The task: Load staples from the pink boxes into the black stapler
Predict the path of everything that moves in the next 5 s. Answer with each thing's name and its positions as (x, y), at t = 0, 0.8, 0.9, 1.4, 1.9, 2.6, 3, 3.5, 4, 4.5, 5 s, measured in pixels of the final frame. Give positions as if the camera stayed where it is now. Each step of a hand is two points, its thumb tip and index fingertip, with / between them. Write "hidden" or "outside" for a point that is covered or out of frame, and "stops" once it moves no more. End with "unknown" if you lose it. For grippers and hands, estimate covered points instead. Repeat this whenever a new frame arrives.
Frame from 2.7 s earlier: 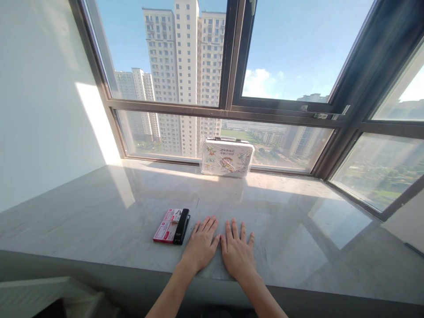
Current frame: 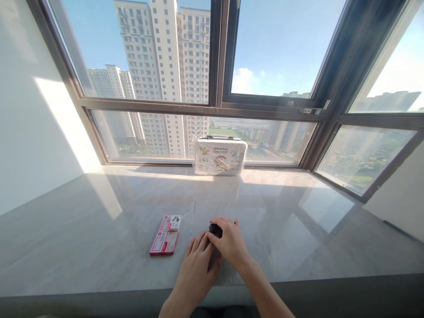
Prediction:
black stapler: (215, 231) (234, 229) (234, 229) (234, 229) (234, 229) (234, 229) (234, 229) (234, 229) (233, 228) (227, 229) (229, 229)
pink staple box: (170, 243) (178, 241) (191, 249) (206, 258) (206, 257) (217, 252) (225, 251) stops
left hand: (218, 256)/(220, 238) (184, 257)/(189, 247) (187, 261)/(195, 251) (200, 249)/(205, 238) (209, 264)/(207, 253) (214, 259)/(213, 249) (214, 260)/(213, 245) (217, 249)/(217, 250) (217, 241)/(216, 234) (216, 236)/(216, 228) (219, 234)/(219, 234)
right hand: (212, 233)/(209, 224) (241, 245)/(238, 242) (232, 247)/(229, 245) (219, 249)/(219, 250) (217, 250)/(221, 257) (227, 252)/(223, 254) (239, 249)/(237, 248) (234, 260)/(233, 245) (221, 233)/(220, 232) (225, 226)/(226, 230) (225, 228)/(226, 233)

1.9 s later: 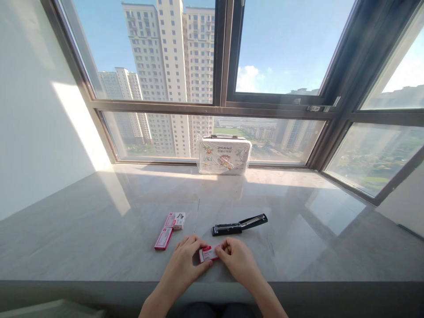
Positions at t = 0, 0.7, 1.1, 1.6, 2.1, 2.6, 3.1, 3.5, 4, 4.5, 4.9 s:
black stapler: (238, 227) (238, 227) (238, 227) (238, 227) (234, 225) (229, 227) stops
pink staple box: (209, 254) (219, 249) (227, 248) stops
left hand: (211, 260)/(209, 250) (216, 256)/(215, 246) (216, 257)/(215, 242) (218, 246)/(219, 247) (219, 238)/(218, 232) (218, 233)/(218, 226) (221, 231)/(221, 232) (221, 231)/(219, 233) (222, 231)/(223, 227) stops
right hand: (218, 247)/(222, 254) (228, 249)/(224, 251) (241, 247)/(239, 246) (236, 258)/(235, 243) (223, 231)/(222, 230) (227, 224)/(228, 228) (228, 226)/(228, 232) (226, 227)/(227, 233) (226, 226)/(226, 230) stops

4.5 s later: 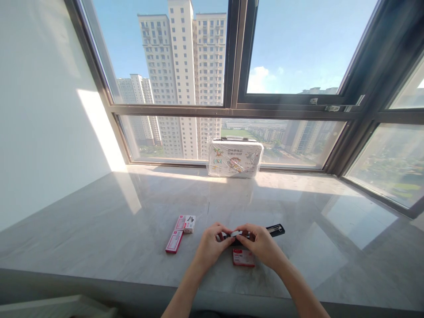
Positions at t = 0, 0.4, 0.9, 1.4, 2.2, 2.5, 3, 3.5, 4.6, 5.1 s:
black stapler: (246, 236) (246, 236) (246, 236) (246, 236) (246, 238) (250, 238) (242, 236) (260, 242) (245, 254) (246, 254)
pink staple box: (243, 257) (243, 257) (243, 257) (243, 257) (243, 257) (243, 257) (243, 257) (246, 260) (235, 263) (235, 263)
pink staple box: (174, 241) (174, 241) (174, 241) (174, 241) (174, 241) (174, 241) (174, 241) (174, 241) (175, 243) (224, 263)
left hand: (235, 237)/(234, 234) (235, 238)/(235, 233) (234, 235)/(235, 235) (235, 239)/(234, 235) (231, 247)/(229, 238) (231, 247)/(229, 239) (231, 246)/(229, 239) (232, 261)/(253, 256) (168, 249)/(177, 236) (221, 272)/(221, 250)
right hand: (239, 236)/(235, 233) (240, 234)/(237, 235) (237, 234)/(232, 231) (241, 238)/(234, 236) (243, 242)/(242, 241) (255, 248)/(253, 246) (241, 234)/(244, 232) (253, 236)/(267, 247) (251, 256)/(249, 249) (248, 258)/(247, 249)

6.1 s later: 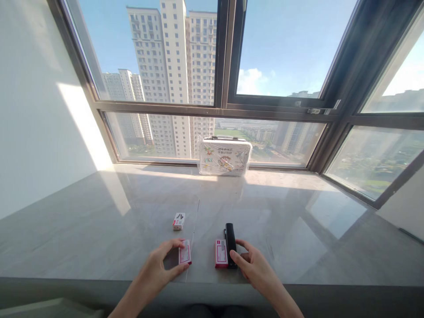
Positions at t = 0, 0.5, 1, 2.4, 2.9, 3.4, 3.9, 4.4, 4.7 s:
black stapler: (231, 245) (231, 242) (232, 245) (288, 231) stops
pink staple box: (185, 253) (221, 248) (222, 250) (282, 235) stops
small white staple box: (179, 221) (179, 221) (185, 221) (273, 220) stops
left hand: (186, 261)/(185, 247) (230, 272)/(226, 235) (188, 215)/(179, 228) unknown
right hand: (232, 249)/(232, 242) (233, 249)/(231, 243) (227, 271)/(236, 239) (291, 251)/(288, 237) (278, 265)/(289, 277) (229, 245)/(229, 229) (226, 243)/(229, 225) unknown

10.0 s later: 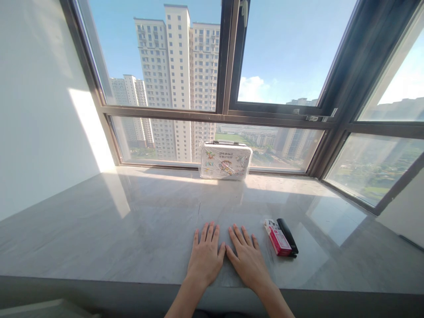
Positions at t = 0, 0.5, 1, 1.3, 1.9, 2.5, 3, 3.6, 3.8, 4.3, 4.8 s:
black stapler: (288, 237) (288, 237) (288, 237) (288, 237) (288, 237) (288, 237) (288, 237) (288, 237) (287, 236) (228, 234) (232, 238)
pink staple box: (282, 240) (282, 240) (282, 240) (282, 240) (282, 240) (282, 240) (282, 240) (282, 240) (280, 240) (219, 235) (202, 233)
small white staple box: (272, 225) (272, 225) (272, 225) (272, 225) (272, 225) (272, 225) (272, 225) (272, 225) (271, 225) (220, 220) (208, 220)

